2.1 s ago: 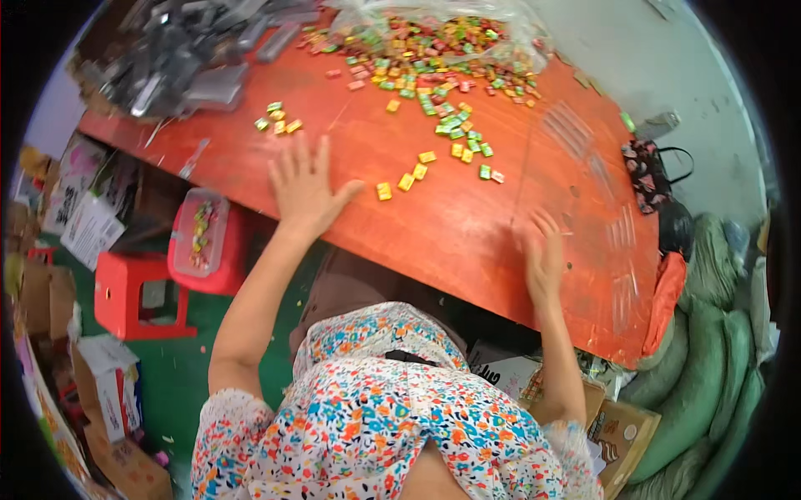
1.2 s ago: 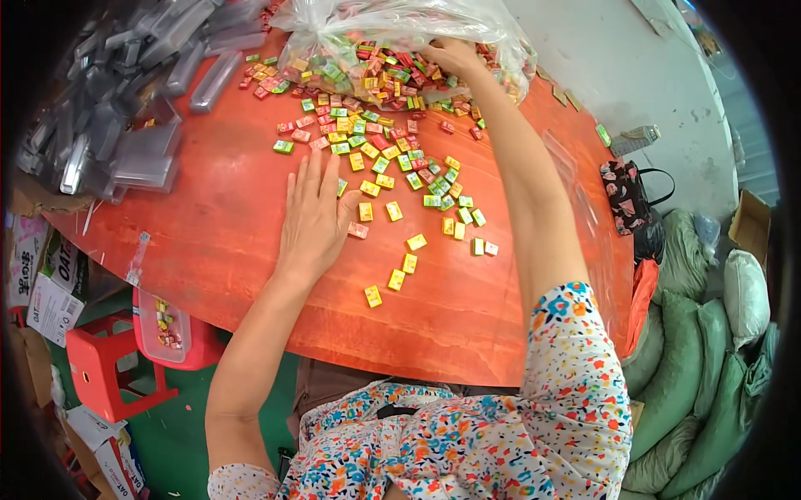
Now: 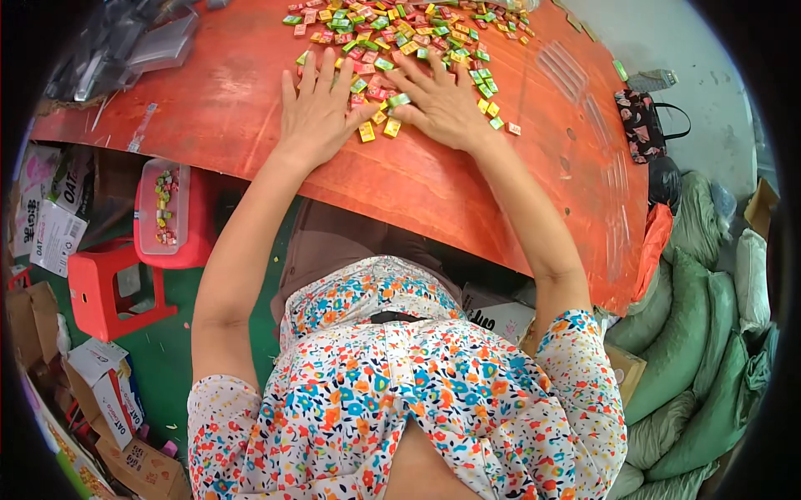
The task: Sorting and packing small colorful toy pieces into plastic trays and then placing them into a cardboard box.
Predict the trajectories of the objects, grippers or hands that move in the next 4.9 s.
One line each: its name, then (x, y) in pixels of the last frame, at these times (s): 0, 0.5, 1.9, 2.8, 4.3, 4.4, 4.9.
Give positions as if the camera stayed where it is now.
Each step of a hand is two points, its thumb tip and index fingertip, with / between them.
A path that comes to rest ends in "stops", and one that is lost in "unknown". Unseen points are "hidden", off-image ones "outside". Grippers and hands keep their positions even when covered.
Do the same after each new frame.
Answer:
left hand: (374, 106)/(348, 54) (352, 137)/(347, 98) (360, 150)/(359, 136) (389, 170)/(375, 167) (371, 149)/(372, 129) (394, 131)/(395, 118) (371, 157)/(358, 154)
right hand: (392, 112)/(387, 68) (419, 117)/(418, 83) (408, 167)/(403, 142) (428, 169)/(418, 148) (460, 130)/(457, 114) (459, 125)/(457, 110) (446, 170)/(448, 146)

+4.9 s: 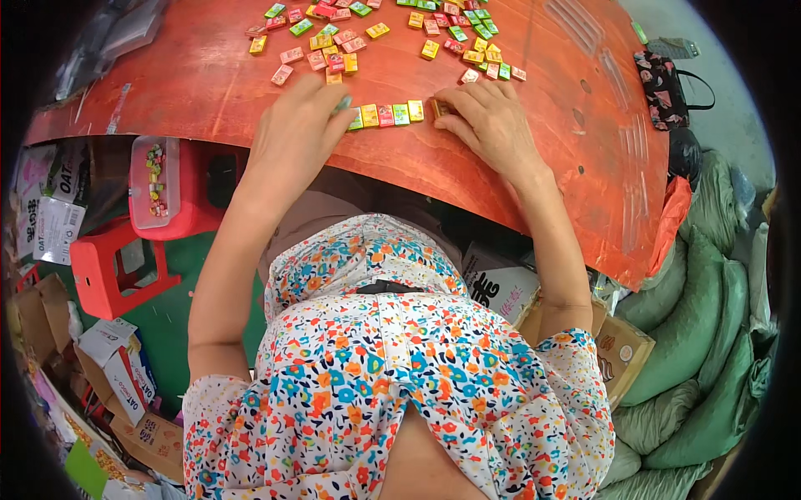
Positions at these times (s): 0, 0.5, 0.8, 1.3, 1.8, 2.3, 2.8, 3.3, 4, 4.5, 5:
clear plastic tray: (574, 21) (574, 21) (574, 21) (574, 21) (574, 21) (574, 21) (574, 21) (573, 19) (563, 55) (541, 145) (550, 160)
left hand: (349, 109)/(335, 106) (348, 130)/(327, 121) (334, 88)/(315, 75) (432, 60)/(435, 41) (339, 139)/(329, 115) (351, 131)/(342, 106) (332, 130)/(325, 94) (310, 127)/(311, 109) (320, 125)/(322, 111) (347, 129)/(333, 95) (370, 126)/(362, 97)
right hand: (439, 120)/(441, 94) (427, 120)/(429, 91) (431, 117)/(435, 91) (441, 119)/(447, 94) (422, 122)/(419, 89) (399, 128)/(394, 99) (612, 120)/(628, 118) (575, 38)/(592, 32) (545, 42)/(561, 36) (539, 140)/(559, 123) (412, 116)/(411, 89)

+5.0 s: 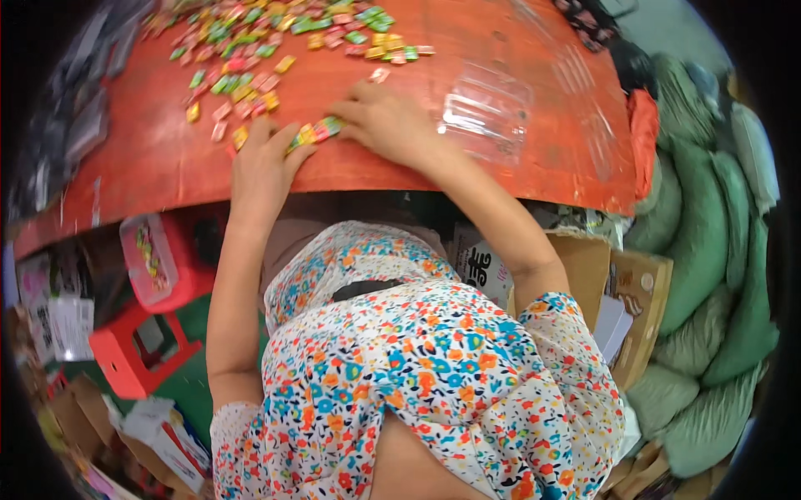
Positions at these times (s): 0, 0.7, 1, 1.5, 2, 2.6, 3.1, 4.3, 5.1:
row of colorful toy pieces: (318, 131) (496, 81) stops
row of colorful toy pieces: hidden hidden hidden hidden hidden hidden (357, 121) (303, 140) (350, 120)
left hand: (309, 149)/(295, 127) (484, 86)/(475, 69) (475, 91)/(475, 69) (479, 126)/(473, 70) (423, 98)/(404, 48) (316, 139)/(306, 110) (365, 140)/(347, 124) (321, 157)/(308, 132) (359, 136)/(341, 123)
right hand: (344, 127)/(336, 104) (507, 94)/(505, 78) (510, 97)/(510, 78) (496, 116)/(498, 79) (459, 85)/(457, 52) (405, 89)/(391, 71) (398, 111)/(376, 90) (337, 128)/(322, 108) (390, 102)/(381, 83)

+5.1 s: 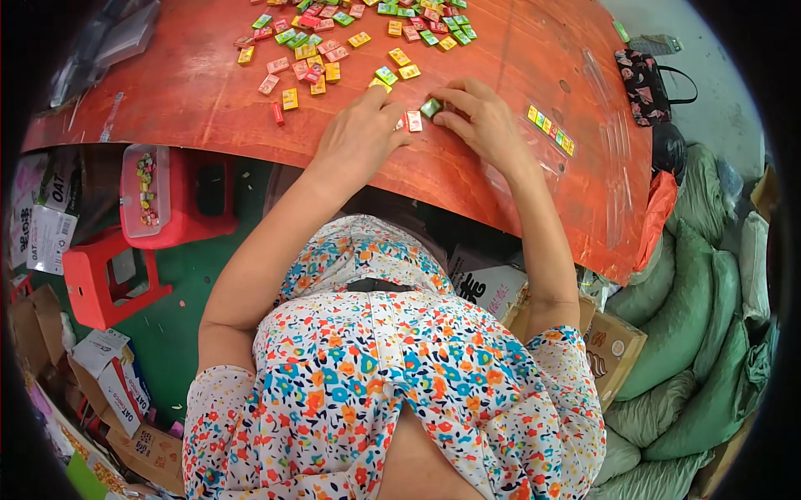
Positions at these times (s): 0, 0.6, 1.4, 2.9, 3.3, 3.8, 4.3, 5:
row of colorful toy pieces: (414, 120) (420, 115) (402, 123) (402, 123) (402, 123) (406, 120) (410, 119) (541, 140)
left hand: (407, 136)/(393, 116) (413, 126)/(406, 109) (388, 91)/(365, 71) (370, 144)/(366, 114) (364, 118)/(365, 100) (337, 133)/(342, 110) (384, 139)/(375, 110) (518, 135)/(516, 122)
right hand: (446, 112)/(443, 90) (442, 119)/(439, 100) (460, 111)/(455, 89) (402, 92)/(396, 79) (409, 91)/(412, 81) (365, 136)/(360, 114) (429, 130)/(422, 101) (543, 151)/(548, 134)

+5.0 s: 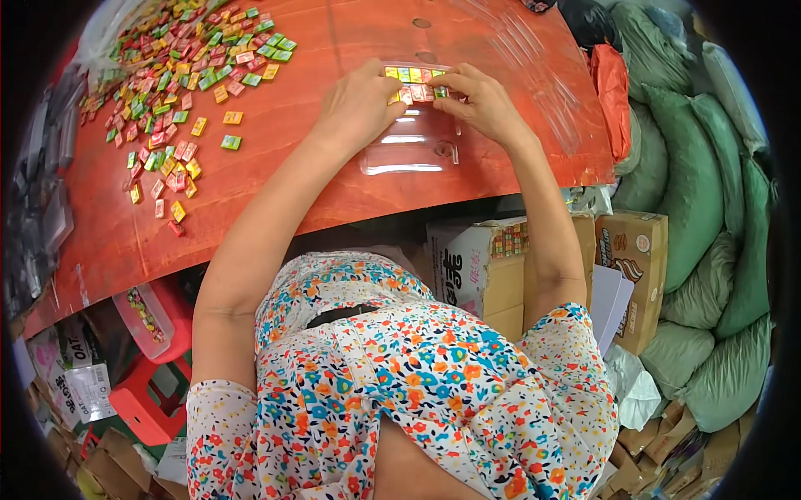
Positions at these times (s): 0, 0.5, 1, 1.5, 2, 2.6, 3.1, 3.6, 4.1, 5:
left hand: (399, 102)/(392, 90) (398, 117)/(396, 85) (422, 157)/(406, 91) (337, 156)/(298, 100) (258, 191)/(235, 161) (246, 178)/(228, 172) (257, 158)/(240, 149) (249, 173)/(237, 168) (259, 166)/(243, 159) (235, 194)/(220, 181)
right hand: (437, 100)/(433, 80) (451, 109)/(451, 86) (426, 135)/(422, 90) (370, 90)/(359, 56) (277, 154)/(256, 120) (283, 128)/(270, 116) (277, 114)/(281, 96) (256, 161)/(247, 134) (277, 147)/(256, 132) (295, 123)/(282, 112)

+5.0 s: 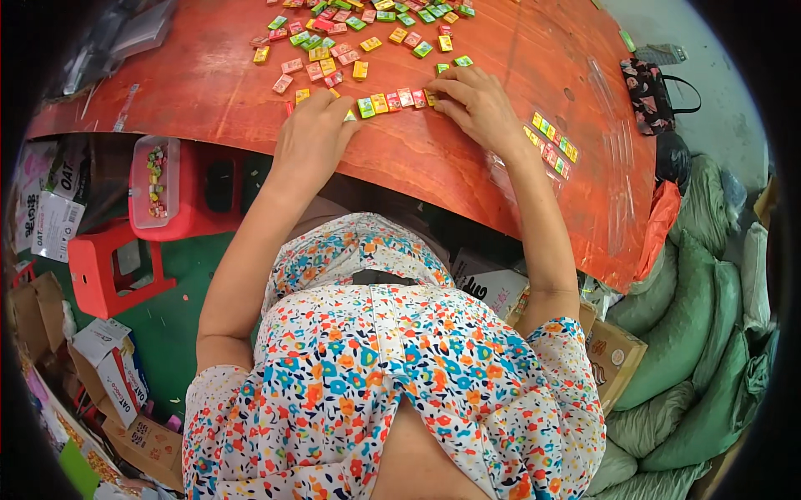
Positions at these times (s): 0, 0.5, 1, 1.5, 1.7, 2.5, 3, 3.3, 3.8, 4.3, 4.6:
row of colorful toy pieces: (392, 101) (392, 101) (457, 117) (539, 167) (542, 169) (545, 173) (540, 168) (540, 152) stops
left hand: (353, 121)/(347, 101) (372, 120)/(363, 95) (430, 126)/(427, 105) (504, 161)/(511, 146) (495, 161)/(507, 146) (496, 158)/(502, 148) (494, 195)/(508, 144) (483, 198)/(502, 157) (348, 111)/(342, 85) (313, 136)/(302, 114) (333, 131)/(322, 103)
right hand: (439, 101)/(433, 85) (432, 112)/(421, 81) (469, 126)/(470, 101) (534, 180)/(542, 161) (537, 181)/(547, 164) (538, 197)/(549, 167) (529, 197)/(546, 166) (542, 181)/(556, 155) (432, 70)/(430, 49) (362, 90)/(358, 75) (367, 107)/(368, 84)

